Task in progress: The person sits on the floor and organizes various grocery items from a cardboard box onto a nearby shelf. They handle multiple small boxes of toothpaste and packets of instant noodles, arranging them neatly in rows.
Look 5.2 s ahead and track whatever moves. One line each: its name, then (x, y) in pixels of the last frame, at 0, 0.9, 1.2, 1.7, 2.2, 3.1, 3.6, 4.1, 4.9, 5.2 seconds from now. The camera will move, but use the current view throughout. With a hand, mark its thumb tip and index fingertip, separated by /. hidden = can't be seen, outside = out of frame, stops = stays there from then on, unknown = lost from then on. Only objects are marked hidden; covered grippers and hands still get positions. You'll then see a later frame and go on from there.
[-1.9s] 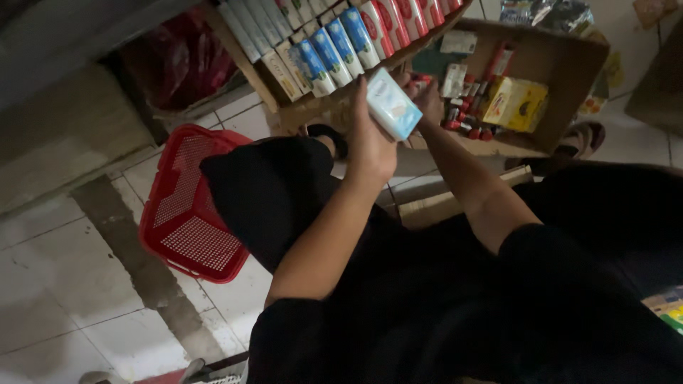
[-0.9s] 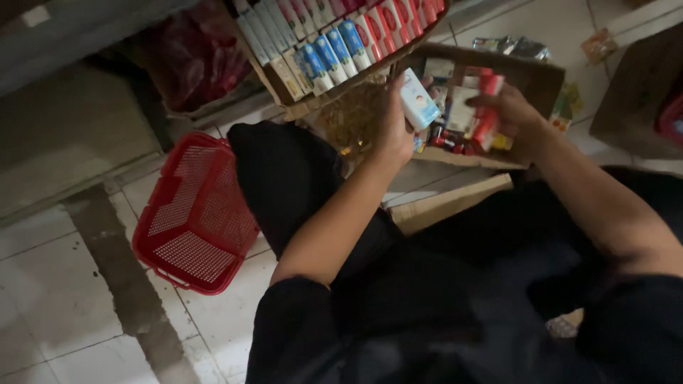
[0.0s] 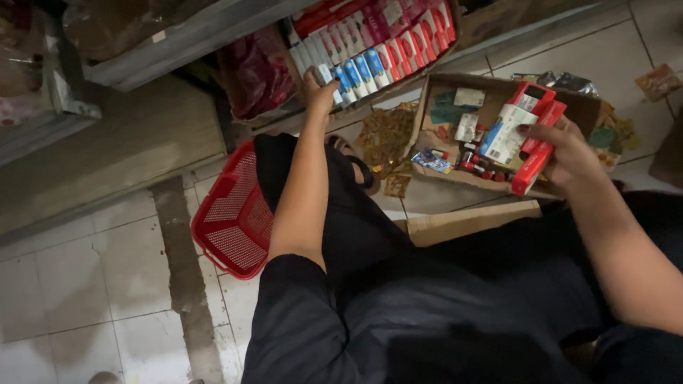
white and blue soap box: (507, 133) (506, 130) (500, 135) (478, 146) (463, 150) (466, 168) (469, 194) (467, 183) (462, 158) (463, 158)
bunch of red soap boxes: (536, 123) (536, 121) (529, 123) (513, 131) (507, 125) (489, 131) (494, 157) (498, 147) (491, 119) (486, 118)
left hand: (338, 82)/(315, 67) (351, 73)/(329, 52) (459, 121)/(465, 106) (473, 131)/(483, 131) (467, 123)/(479, 136) (478, 141)/(478, 118) (490, 172)/(493, 156) (487, 158)/(490, 144) (474, 127)/(478, 114) (472, 129)/(475, 114)
right hand: (528, 129)/(527, 111) (528, 126)/(530, 105) (517, 131)/(522, 108) (528, 121)/(515, 120) (537, 115)/(520, 115) (533, 112)/(507, 112) (561, 101)/(536, 99) (523, 120)/(525, 93) (525, 134)/(520, 117) (508, 132)/(518, 101)

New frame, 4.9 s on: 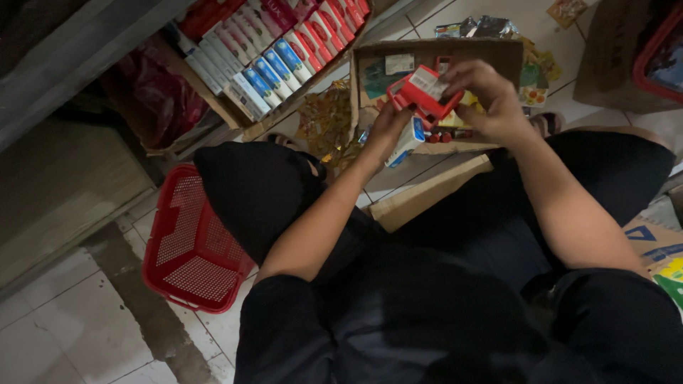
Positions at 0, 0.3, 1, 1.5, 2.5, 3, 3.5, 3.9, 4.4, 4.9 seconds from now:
white and blue soap box: (407, 142) (407, 141) (410, 148) (415, 158) (362, 139) (252, 104) (221, 113) (231, 119) (233, 120) (244, 120)
bunch of red soap boxes: (424, 98) (419, 98) (431, 102) (422, 101) (354, 88) (158, 87) (152, 105) (156, 102) (164, 101) (188, 99)
left hand: (410, 109)/(411, 93) (409, 111)/(408, 93) (416, 118)/(418, 111) (430, 120)/(422, 98) (350, 91)/(347, 76) (151, 96)/(157, 80) (136, 108)/(152, 95) (142, 105)/(161, 93) (151, 103)/(165, 96) (174, 101)/(193, 87)
right hand: (460, 109)/(451, 94) (443, 111)/(445, 77) (450, 102)/(436, 94) (437, 108)/(432, 89) (389, 135)/(373, 111) (274, 95)/(274, 69) (222, 100)/(210, 80) (241, 105)/(225, 89) (228, 100)/(225, 90) (236, 97)/(228, 86)

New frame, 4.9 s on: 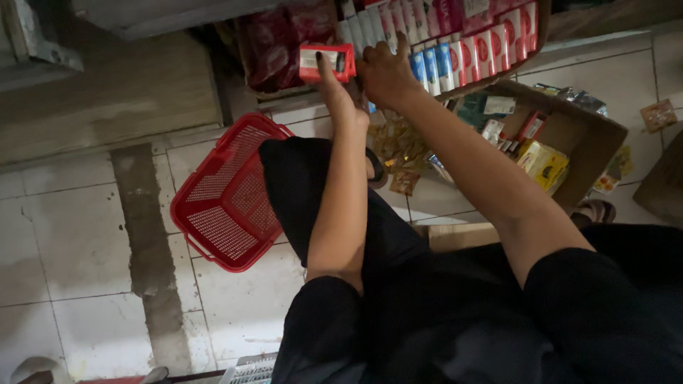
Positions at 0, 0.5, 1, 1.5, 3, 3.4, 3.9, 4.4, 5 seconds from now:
white and blue soap box: (370, 105) (370, 97) (369, 88) stops
bunch of red soap boxes: (327, 63) (325, 60) (326, 55) (437, 73) (540, 123) (512, 121) (502, 128) (497, 132) (489, 141)
left hand: (319, 60)/(332, 53) (320, 58)/(325, 50) (329, 53)/(322, 56) (446, 74)/(436, 68) (476, 84)/(476, 76) (490, 89)/(497, 87) (480, 100)/(494, 106) (498, 120)/(492, 110) (450, 83)/(436, 54)
right hand: (366, 80)/(362, 66) (362, 71)/(362, 54) (382, 104)/(373, 90) (475, 91)/(480, 63) (557, 128)/(551, 103) (528, 131)/(537, 102) (523, 126)/(533, 115) (518, 125)/(511, 116) (508, 136)/(494, 125)

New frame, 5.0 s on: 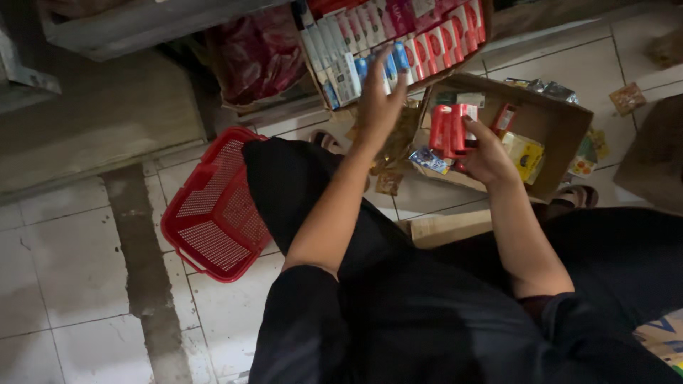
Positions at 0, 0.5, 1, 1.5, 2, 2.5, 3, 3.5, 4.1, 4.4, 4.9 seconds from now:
bunch of red soap boxes: (452, 129) (447, 105) (432, 112) (434, 117) (427, 115) (424, 118) (434, 125) (443, 136) (455, 140) (452, 117) (423, 120)
single red and white soap box: hidden hidden (444, 97) (450, 111) (443, 105) (448, 105) (471, 138) (457, 141) hidden hidden hidden
left hand: (405, 77)/(390, 52) (457, 122)/(440, 91) (429, 112)/(435, 101) (422, 114)/(442, 97) (420, 106)/(440, 89) (415, 104)/(432, 93) (431, 108)/(453, 108) (442, 133)/(458, 130) (443, 118)/(463, 114) (418, 106)/(449, 100) (419, 102)/(417, 89)
right hand: (469, 122)/(456, 113) (436, 123)/(471, 80) (449, 113)/(458, 94) (457, 130)/(463, 113) (455, 124)/(457, 106) (460, 117)/(466, 102) (489, 131)/(484, 110) (469, 122)/(469, 109) (463, 156)/(467, 102) (451, 127)/(476, 91) (421, 145)/(435, 110)

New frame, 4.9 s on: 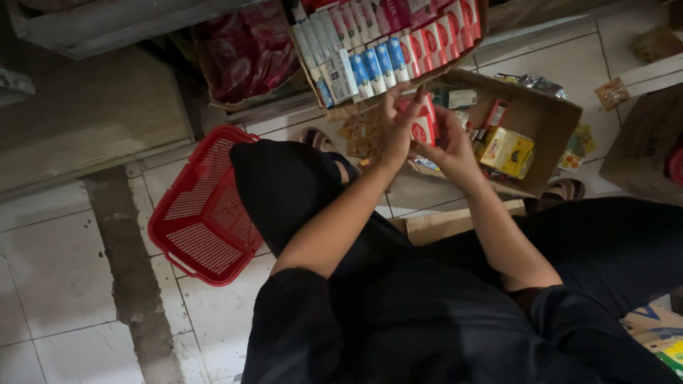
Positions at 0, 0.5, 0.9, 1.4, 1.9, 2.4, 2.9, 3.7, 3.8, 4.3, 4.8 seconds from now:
bunch of red soap boxes: (419, 118) (437, 123) (434, 73) (423, 38) (404, 44) (389, 44) (383, 50) (394, 60) stops
left hand: (416, 100)/(413, 87) (423, 83)/(423, 56) (399, 76)/(399, 35) (406, 81)/(402, 49) (402, 88)/(397, 54) (345, 89)/(340, 54) (377, 99)/(337, 57) (380, 99)/(339, 59) (382, 95)/(338, 59) (385, 99)/(341, 59) (334, 80)/(338, 59)
right hand: (418, 144)/(432, 108) (438, 125)/(435, 106) (435, 76)/(446, 51) (441, 39)/(427, 34) (403, 54)/(433, 18) (393, 61)/(420, 13) (395, 62)/(408, 19) (406, 70)/(423, 34) (408, 68)/(419, 32) (411, 58)/(431, 16) (403, 63)/(428, 31)

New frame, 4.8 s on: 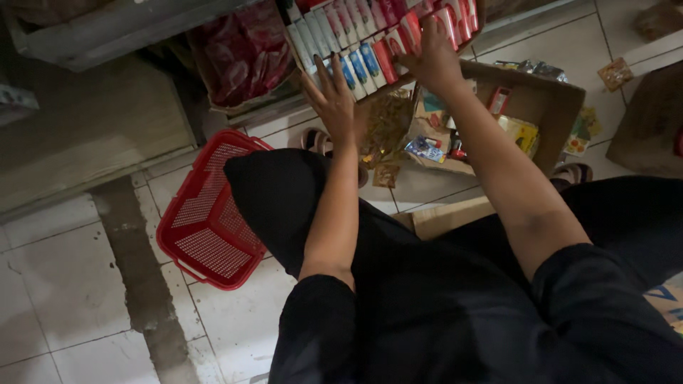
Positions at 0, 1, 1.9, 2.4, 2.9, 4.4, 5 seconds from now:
bunch of red soap boxes: (391, 57) (383, 38) stops
single red and white soap box: (412, 32) (410, 28) (490, 57) (477, 99) (444, 61) (411, 37) (400, 39)
left hand: (331, 79)/(334, 58) (373, 81)/(332, 43) (367, 89)/(337, 43) (408, 93)/(408, 52) (397, 77)/(409, 47) (392, 81)/(398, 46) (389, 85)/(395, 46)
right hand: (400, 58)/(424, 24) (402, 54)/(415, 11) (476, 71)/(487, 52) (478, 102)/(479, 90) (447, 58)/(448, 47) (411, 62)/(416, 42) (406, 58)/(405, 24)

